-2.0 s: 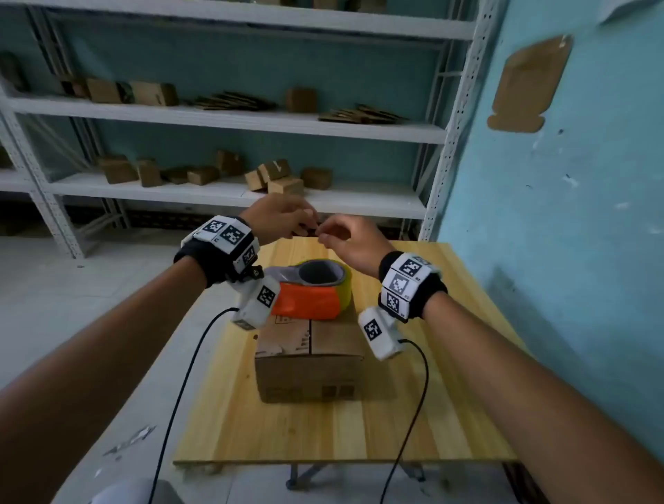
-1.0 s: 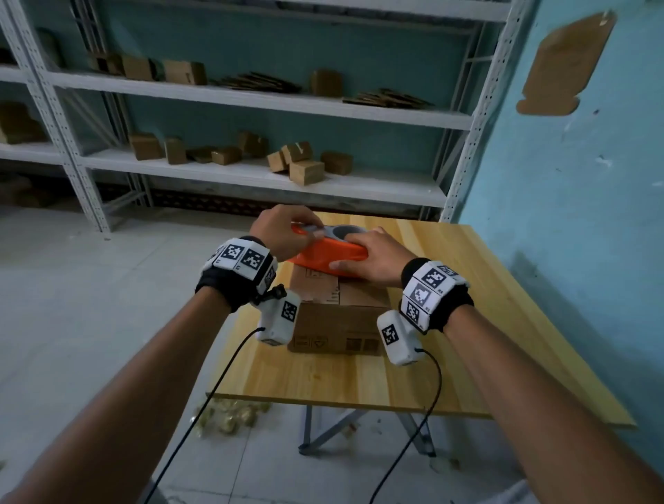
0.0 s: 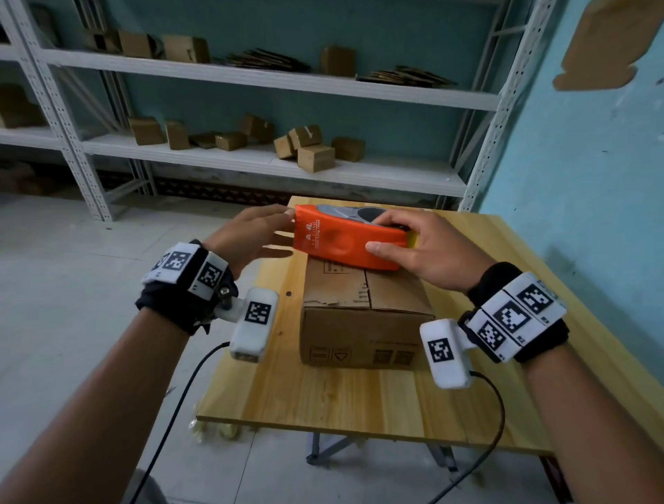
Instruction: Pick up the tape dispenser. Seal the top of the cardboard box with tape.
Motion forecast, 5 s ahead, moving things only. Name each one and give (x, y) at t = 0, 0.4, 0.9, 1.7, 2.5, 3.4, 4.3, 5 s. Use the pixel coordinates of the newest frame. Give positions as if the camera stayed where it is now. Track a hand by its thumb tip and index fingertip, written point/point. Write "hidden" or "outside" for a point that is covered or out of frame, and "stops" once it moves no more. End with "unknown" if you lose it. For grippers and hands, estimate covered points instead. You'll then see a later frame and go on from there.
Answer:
orange tape dispenser with tape roll: (351, 236) (370, 229) (427, 219) (432, 228) (459, 229) (448, 243) (418, 238) (411, 241)
brown SF cardboard box: (364, 313) (364, 313) (380, 304) (396, 306) (416, 318) stops
left hand: (296, 211)/(307, 214) (312, 213)/(324, 222) (346, 255)/(368, 244) (335, 255)/(374, 247) (370, 273)/(380, 269) (354, 219)/(369, 241) (346, 235)/(360, 252) (336, 246)/(345, 257)
right hand: (365, 243)/(365, 232) (393, 234)/(387, 222) (450, 207)/(441, 217) (454, 197)/(432, 217) (467, 188)/(459, 216) (444, 198)/(446, 229) (409, 191)/(417, 223) (383, 205)/(415, 225)

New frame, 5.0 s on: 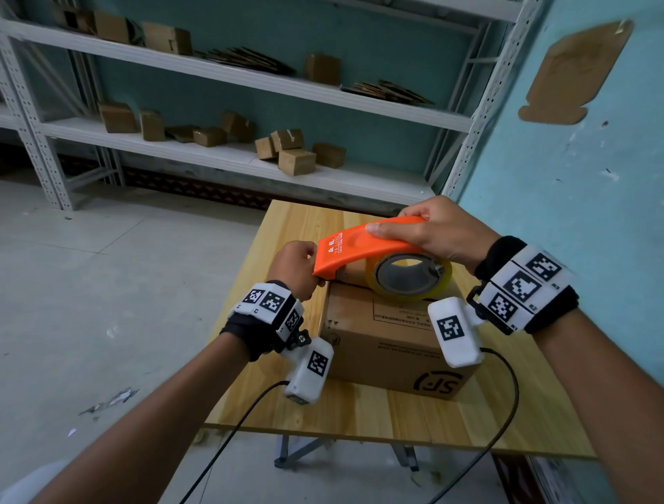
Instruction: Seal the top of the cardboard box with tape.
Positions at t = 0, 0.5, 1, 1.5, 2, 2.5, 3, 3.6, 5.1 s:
orange tape dispenser with tape roll: (390, 257) (389, 256) (401, 256) (421, 264) (416, 269) stops
left hand: (318, 256)/(327, 267) (316, 257)/(323, 274) (323, 239)/(318, 273) (310, 246)/(302, 279) (310, 254)/(302, 287) (313, 264)/(308, 297) (323, 271)/(321, 301) (326, 272)/(315, 295) (342, 242)/(345, 244)
right hand: (367, 223)/(394, 242) (364, 223)/(392, 243) (377, 221)/(406, 244) (401, 229)/(419, 251) (401, 235)/(408, 251) (394, 236)/(409, 254) (393, 238)/(411, 256) (393, 237)/(408, 254) (392, 235)/(407, 251)

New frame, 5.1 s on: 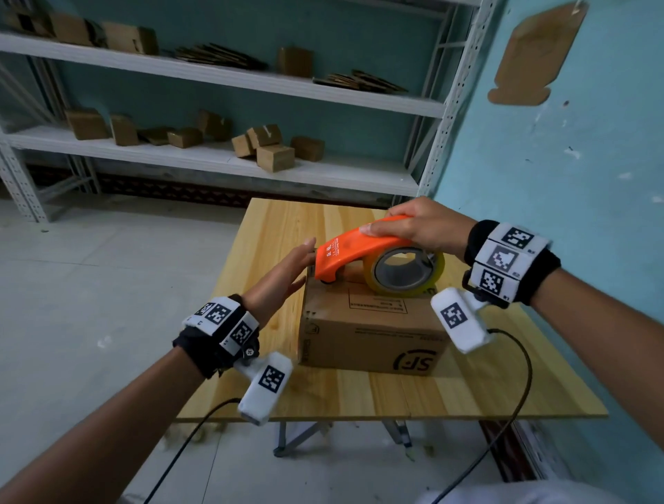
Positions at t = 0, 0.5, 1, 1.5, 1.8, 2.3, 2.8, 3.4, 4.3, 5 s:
orange tape dispenser with tape roll: (383, 255) (377, 258) (373, 258) (384, 258) (385, 258) (388, 261) (391, 260) (431, 262) (393, 263) (388, 262)
brown SF cardboard box: (373, 317) (373, 317) (373, 317) (373, 317) (373, 317) (373, 317) (373, 317) (379, 316) (356, 321) (356, 321)
left hand: (314, 236)/(320, 238) (342, 288)/(332, 247) (353, 284)/(322, 241) (362, 290)/(346, 256) (354, 293)/(344, 250) (352, 293)/(341, 247) (345, 294)/(338, 250) (366, 298)/(337, 248) (356, 309)/(323, 248) (356, 302)/(336, 249)
right hand: (360, 226)/(377, 240) (349, 227)/(359, 230) (327, 242)/(364, 245) (343, 239)/(368, 246) (344, 237)/(368, 247) (348, 236)/(367, 244) (351, 236)/(368, 245) (396, 234)/(401, 245) (356, 233)/(361, 237) (347, 238)/(356, 240)

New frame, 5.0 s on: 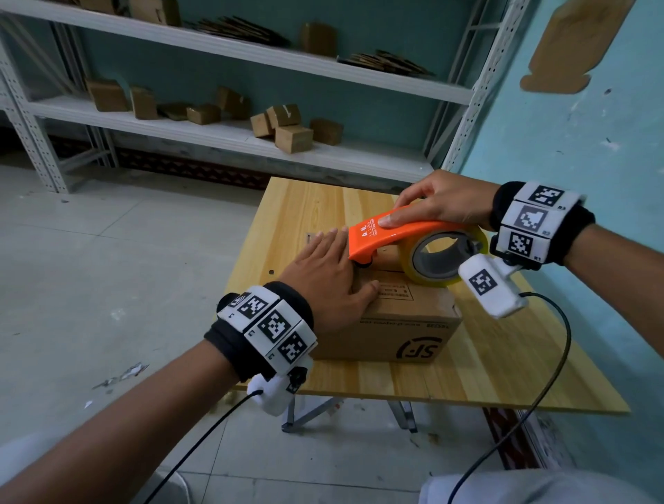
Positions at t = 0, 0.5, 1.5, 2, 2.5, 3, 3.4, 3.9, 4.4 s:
orange tape dispenser with tape roll: (419, 242) (410, 240) (412, 238) (417, 241) (422, 244) (465, 254) (475, 260) (459, 262) (457, 270)
brown SF cardboard box: (380, 300) (368, 296) (371, 294) (371, 294) (371, 294) (371, 294) (371, 294) (353, 293) (354, 291)
left hand: (383, 281)/(364, 227) (369, 267)/(366, 225) (376, 264)/(362, 251) (396, 282)/(368, 231) (396, 284)/(366, 227) (394, 284)/(361, 233) (396, 284)/(386, 238) (381, 274)/(376, 233) (431, 306)/(392, 241)
right hand: (381, 214)/(385, 219) (370, 207)/(385, 216) (371, 203)/(387, 215) (374, 212)/(393, 226) (381, 216)/(393, 225) (428, 220)/(436, 236) (446, 227)/(445, 242) (428, 225)/(431, 240) (436, 232)/(435, 245)

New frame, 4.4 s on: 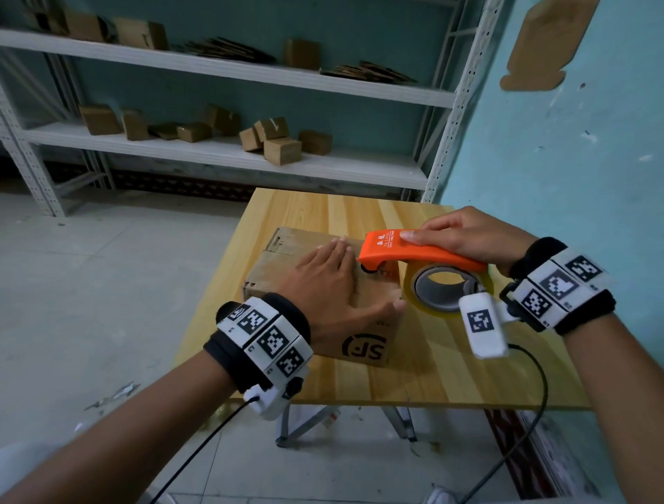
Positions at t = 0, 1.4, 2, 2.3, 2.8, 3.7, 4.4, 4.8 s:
orange tape dispenser with tape roll: (427, 267) (423, 273) (426, 274) (427, 274) (462, 286) (496, 319) (493, 322) (500, 325)
left hand: (399, 304)/(363, 242) (404, 312)/(383, 239) (400, 309)/(380, 241) (399, 310)/(381, 240) (400, 309)/(372, 243) (398, 314)/(396, 256) (404, 314)/(406, 257) (402, 314)/(405, 260)
right hand: (402, 229)/(406, 244) (397, 245)/(409, 254) (395, 239)/(397, 251) (397, 238)/(398, 251) (432, 253)/(433, 271) (469, 286)/(459, 298) (466, 289)/(458, 303) (477, 291)/(463, 300)

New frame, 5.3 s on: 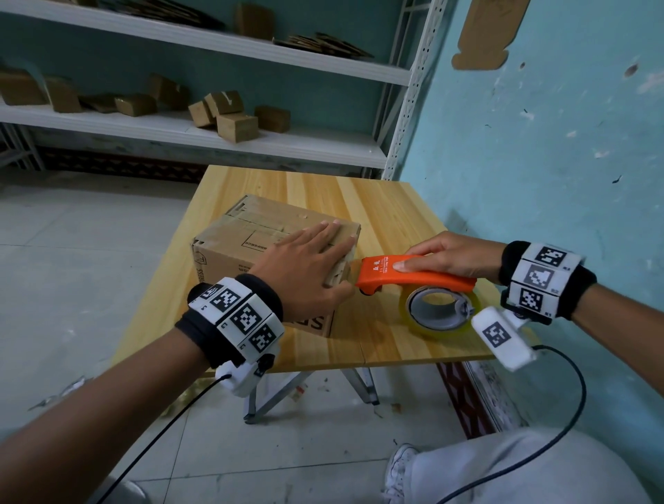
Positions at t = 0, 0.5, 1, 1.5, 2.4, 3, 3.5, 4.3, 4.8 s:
orange tape dispenser with tape roll: (422, 288) (417, 282) (415, 278) (416, 275) (415, 273) (416, 271) (414, 271) (410, 259) (389, 280)
right hand: (396, 260)/(393, 273) (386, 255)/(390, 269) (383, 252)/(388, 265) (379, 251)/(387, 263) (378, 251)/(390, 266) (377, 251)/(391, 266) (375, 248)/(387, 262) (369, 245)/(387, 254) (352, 282)/(378, 276)

